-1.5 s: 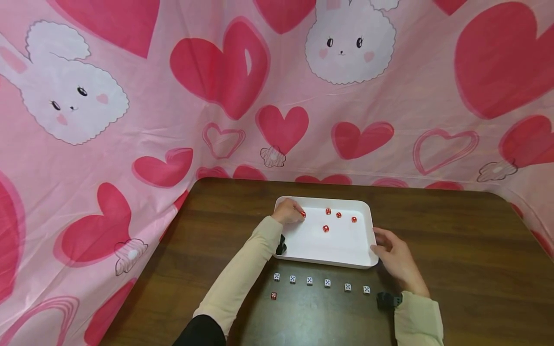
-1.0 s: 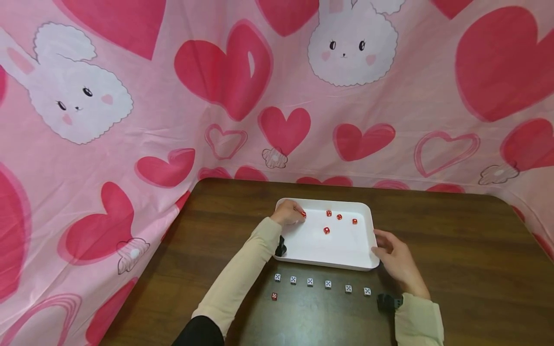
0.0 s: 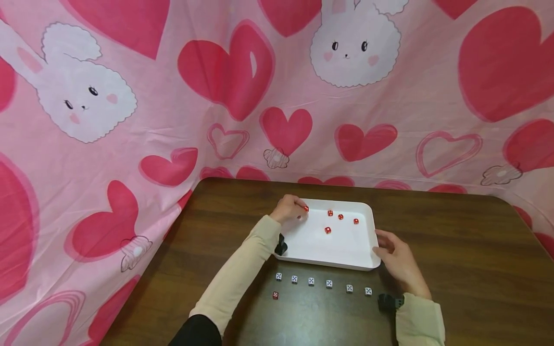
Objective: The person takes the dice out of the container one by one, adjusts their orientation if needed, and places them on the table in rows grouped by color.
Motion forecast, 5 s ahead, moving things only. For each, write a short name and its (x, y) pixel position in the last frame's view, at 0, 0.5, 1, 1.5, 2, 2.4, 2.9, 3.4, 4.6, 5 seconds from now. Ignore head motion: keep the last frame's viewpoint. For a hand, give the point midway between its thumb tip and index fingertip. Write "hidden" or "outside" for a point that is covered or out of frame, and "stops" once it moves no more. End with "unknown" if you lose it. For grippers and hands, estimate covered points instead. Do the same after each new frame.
red die: (306, 209) (307, 206) (306, 203) (303, 204) (303, 212) (301, 217) (299, 224) (293, 234) (287, 265) (288, 274)
left hand: (307, 213) (309, 210) (308, 206) (306, 208) (305, 215) (303, 220) (302, 228) (296, 239) (288, 272) (289, 282)

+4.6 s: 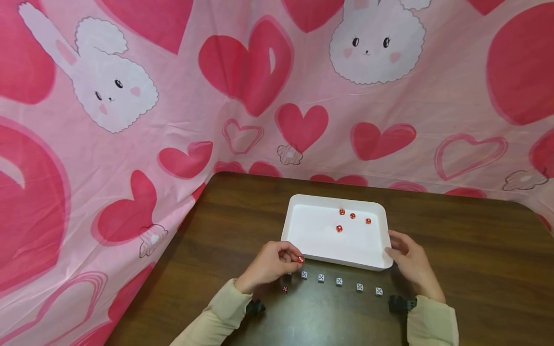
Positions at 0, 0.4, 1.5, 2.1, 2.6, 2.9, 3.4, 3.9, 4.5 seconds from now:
red die: (300, 259) (301, 268) (302, 285) (303, 288) stops
left hand: (301, 267) (301, 276) (302, 292) (302, 295) (303, 297) (303, 297) (303, 297) (303, 296) (305, 293)

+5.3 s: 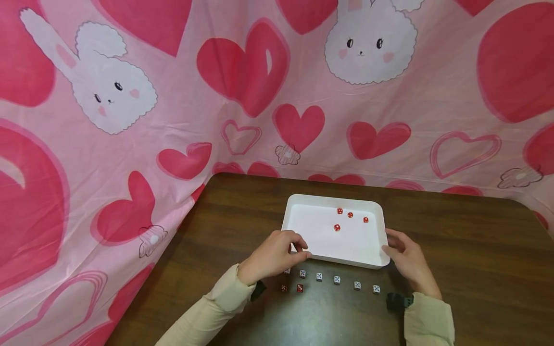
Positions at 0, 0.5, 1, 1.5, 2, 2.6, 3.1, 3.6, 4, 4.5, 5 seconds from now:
left hand: (310, 257) (321, 234) (333, 209) (334, 198) (339, 211) (341, 225) (339, 230) (340, 232) stops

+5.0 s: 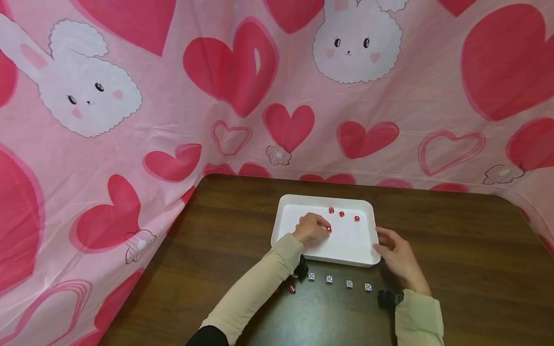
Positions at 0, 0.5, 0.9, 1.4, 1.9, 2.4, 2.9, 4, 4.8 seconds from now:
red die: (328, 229) (327, 229) (327, 227) (326, 225) (323, 223) (322, 226) (320, 229) (317, 235) (312, 250)
left hand: (331, 234) (330, 234) (329, 232) (329, 229) (326, 228) (324, 230) (323, 233) (320, 240) (314, 256)

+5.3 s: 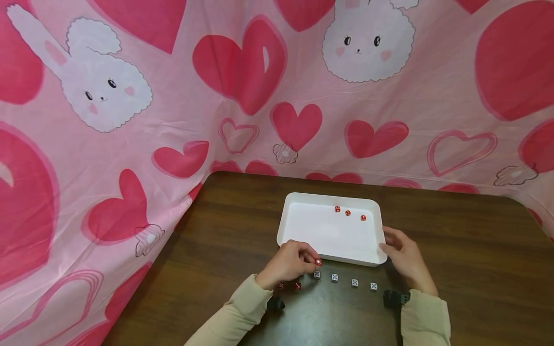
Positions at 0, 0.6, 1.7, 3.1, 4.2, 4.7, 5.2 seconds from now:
red die: (318, 262) (317, 277) (316, 288) stops
left hand: (319, 269) (318, 283) (317, 294) (319, 292) (315, 275) (308, 245) (306, 225)

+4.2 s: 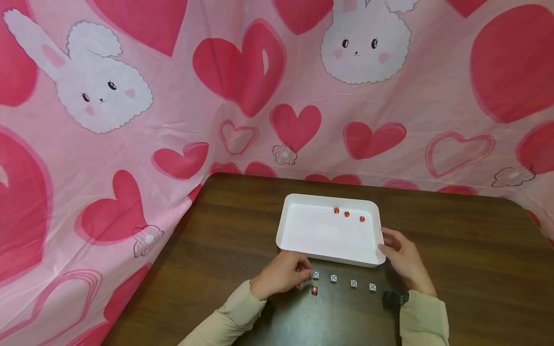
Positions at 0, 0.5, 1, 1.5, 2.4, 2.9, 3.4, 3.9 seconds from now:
left hand: (312, 277) (305, 246) (303, 227) (326, 205) (338, 181) (337, 193) (341, 200) (340, 206)

